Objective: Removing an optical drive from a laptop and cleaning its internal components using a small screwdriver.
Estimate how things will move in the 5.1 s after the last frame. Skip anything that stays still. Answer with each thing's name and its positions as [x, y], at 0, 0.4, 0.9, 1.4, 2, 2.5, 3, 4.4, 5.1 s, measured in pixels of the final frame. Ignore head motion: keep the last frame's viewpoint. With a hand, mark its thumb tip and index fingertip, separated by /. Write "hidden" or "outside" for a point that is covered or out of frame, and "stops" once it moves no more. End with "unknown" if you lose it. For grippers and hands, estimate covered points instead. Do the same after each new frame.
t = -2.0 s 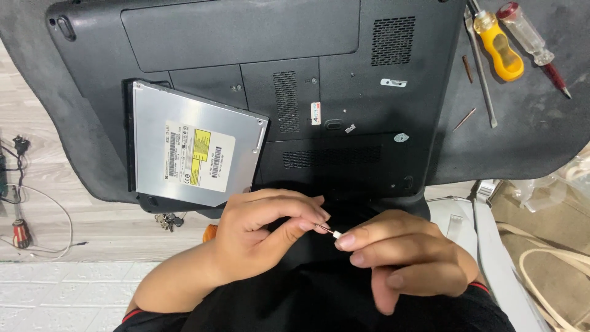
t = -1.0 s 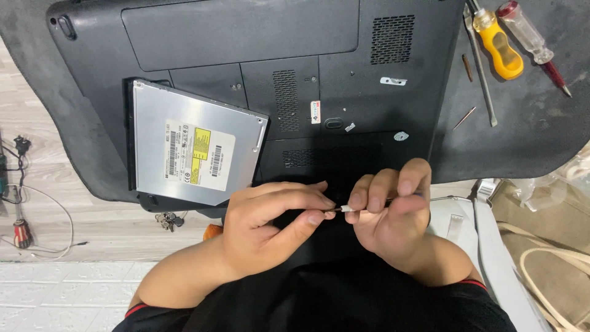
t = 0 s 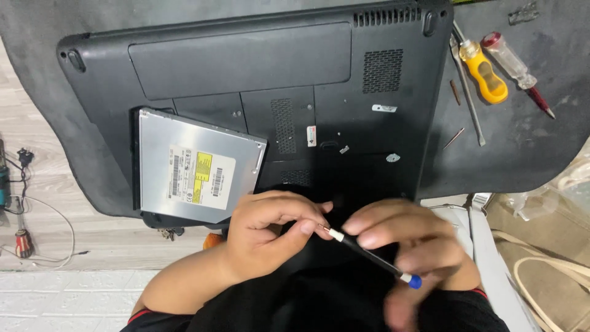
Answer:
black precision screwdriver with blue cap: [372, 256] [386, 196] [419, 146] [432, 231] [418, 203] [428, 140] [511, 141] [399, 273] [387, 271]
small metal bracket: [384, 109] [384, 109] [378, 111] [393, 192] [361, 205] [378, 130] [381, 122] stops
left hand: [315, 222]/[324, 225] [339, 217]/[342, 217] [333, 220]/[336, 225] [331, 221]/[334, 226] [350, 224]/[354, 213] [277, 211]/[282, 206] [223, 210]/[234, 206] [340, 249]/[346, 243] [334, 240]/[339, 240]
right hand: [398, 325]/[404, 262] [377, 174]/[393, 170] [389, 117]/[389, 115] [407, 180]/[407, 196] [371, 202]/[369, 199] [398, 132]/[391, 136] [503, 147]/[540, 101] [394, 280]/[395, 269] [376, 276]/[375, 270]

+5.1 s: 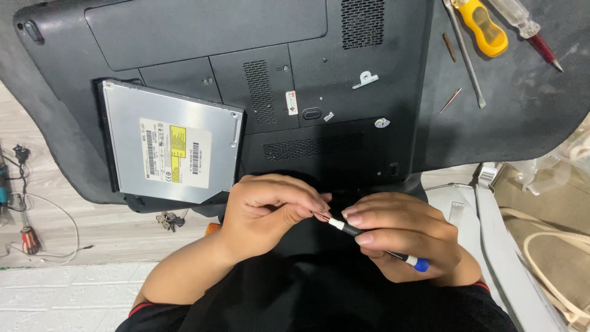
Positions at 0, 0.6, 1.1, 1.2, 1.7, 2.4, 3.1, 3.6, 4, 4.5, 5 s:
black precision screwdriver with blue cap: [372, 241] [351, 240] [366, 223] [364, 228] [357, 211] [370, 203] [334, 155] [318, 150] [299, 161] stops
left hand: [315, 210]/[321, 210] [310, 206]/[319, 211] [312, 208]/[318, 203] [311, 215]/[318, 206] [318, 224]/[325, 204] [242, 224]/[203, 178] [226, 218]/[178, 158] [228, 182]/[194, 139] [236, 183]/[193, 138] [232, 186]/[196, 138] [226, 191]/[195, 137]
right hand: [362, 247]/[361, 240] [363, 261]/[345, 245] [361, 236]/[360, 224] [361, 239]/[360, 228] [366, 219]/[362, 207] [381, 212]/[374, 200] [336, 159]/[336, 148] [308, 141]/[309, 147] [284, 154]/[285, 157] stops

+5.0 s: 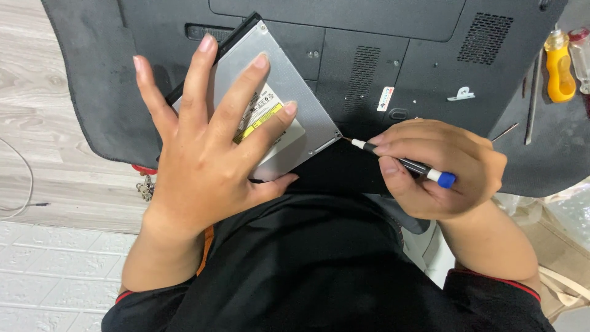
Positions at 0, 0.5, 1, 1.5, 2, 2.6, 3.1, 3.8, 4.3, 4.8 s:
black precision screwdriver with blue cap: [398, 160] [395, 162] [366, 174] [351, 154] hidden hidden [358, 174] [360, 195] hidden hidden
silver optical drive: [255, 104] [256, 104] [256, 106] [252, 110] [258, 109] [261, 110] [265, 114] [277, 121] [267, 118] [271, 125]
left hand: [313, 174]/[292, 108] [315, 175]/[292, 108] [314, 175]/[296, 104] [324, 156]/[314, 119] [335, 154]/[325, 122] [328, 147]/[328, 122] [361, 185]/[336, 122] [365, 208]/[362, 155] [360, 147]/[384, 138] [362, 157]/[363, 162]
right hand: [386, 147]/[384, 152] [384, 156]/[382, 152] [383, 179]/[343, 159] [316, 175]/[347, 166] [329, 161]/[344, 151] [346, 186]/[315, 167] [335, 174]/[357, 165] [358, 185]/[386, 185] [376, 172]/[367, 169] [305, 230]/[413, 180]

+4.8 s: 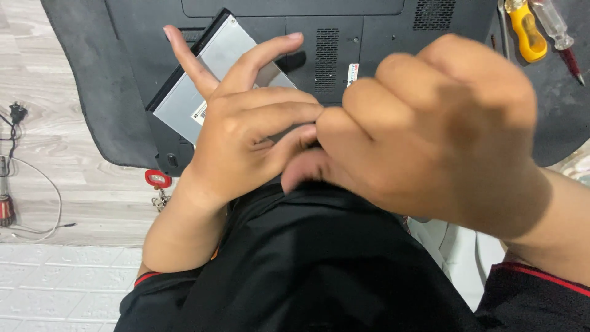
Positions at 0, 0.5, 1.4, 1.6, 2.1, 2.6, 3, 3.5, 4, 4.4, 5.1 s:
left hand: [320, 117]/[328, 128] [291, 107]/[325, 123] [307, 107]/[314, 117] [305, 112]/[316, 113] [305, 104]/[330, 116] [286, 101]/[288, 136] [321, 123]/[314, 124] [311, 103]/[324, 89] [285, 101]/[320, 103] [323, 115]/[322, 107] [324, 101]/[323, 107]
right hand: [273, 188]/[368, 133] [329, 124]/[321, 118] [297, 99]/[328, 111] [323, 115]/[335, 134] [312, 141]/[301, 145] [332, 132]/[331, 133] [315, 88]/[365, 133] [352, 79]/[347, 100] [357, 89]/[383, 144] [339, 95]/[367, 139] [280, 141]/[375, 116]

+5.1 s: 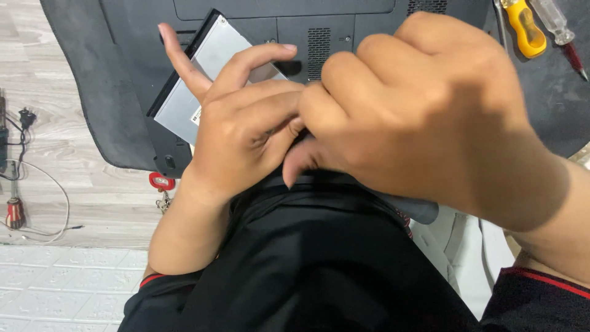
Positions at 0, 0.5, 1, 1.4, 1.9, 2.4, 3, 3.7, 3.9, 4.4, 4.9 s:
silver optical drive: [226, 95] [225, 96] [225, 102] [226, 106] [233, 123] [227, 119] stops
left hand: [312, 103]/[313, 109] [313, 106]/[311, 120] [299, 97]/[320, 102] [304, 110]/[318, 117] [309, 122]/[301, 131] [301, 117]/[317, 98] [315, 122]/[309, 125] [313, 128]/[322, 122] [319, 130]/[311, 114] [321, 129]/[316, 127] [321, 135]/[312, 125]
right hand: [268, 143]/[362, 117] [289, 118]/[337, 136] [310, 90]/[368, 116] [329, 125]/[287, 121] [290, 157]/[326, 99] [304, 146]/[314, 105] [337, 125]/[310, 126] [336, 130]/[314, 139] [281, 154]/[351, 126] [277, 141]/[370, 122] [302, 135]/[350, 114]

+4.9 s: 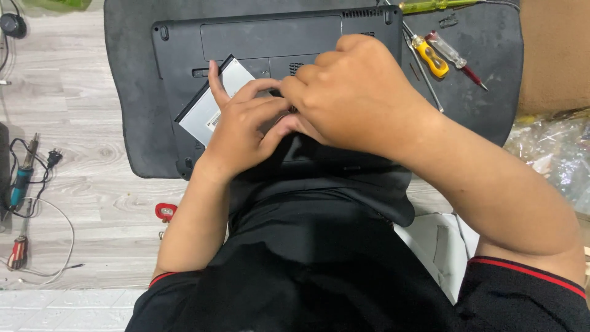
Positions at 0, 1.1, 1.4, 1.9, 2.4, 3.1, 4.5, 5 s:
black precision screwdriver with blue cap: hidden hidden [294, 112] [298, 110] [302, 107] [281, 104] [368, 165] [360, 175]
silver optical drive: [235, 112] [234, 109] [234, 110] [232, 107] [234, 109] [231, 108] [259, 142] [264, 144]
left hand: [298, 116]/[293, 115] [288, 132]/[283, 100] [287, 131]/[284, 101] [299, 140]/[282, 105] [288, 127]/[284, 106] [299, 121]/[283, 114] [271, 185]/[280, 114] [276, 188]/[284, 118]
right hand: [286, 117]/[314, 98] [284, 124]/[277, 102] [290, 118]/[277, 107] [272, 141]/[276, 111] [269, 114]/[322, 103] [271, 103]/[318, 120] [376, 177]/[398, 134] [353, 193]/[372, 173]

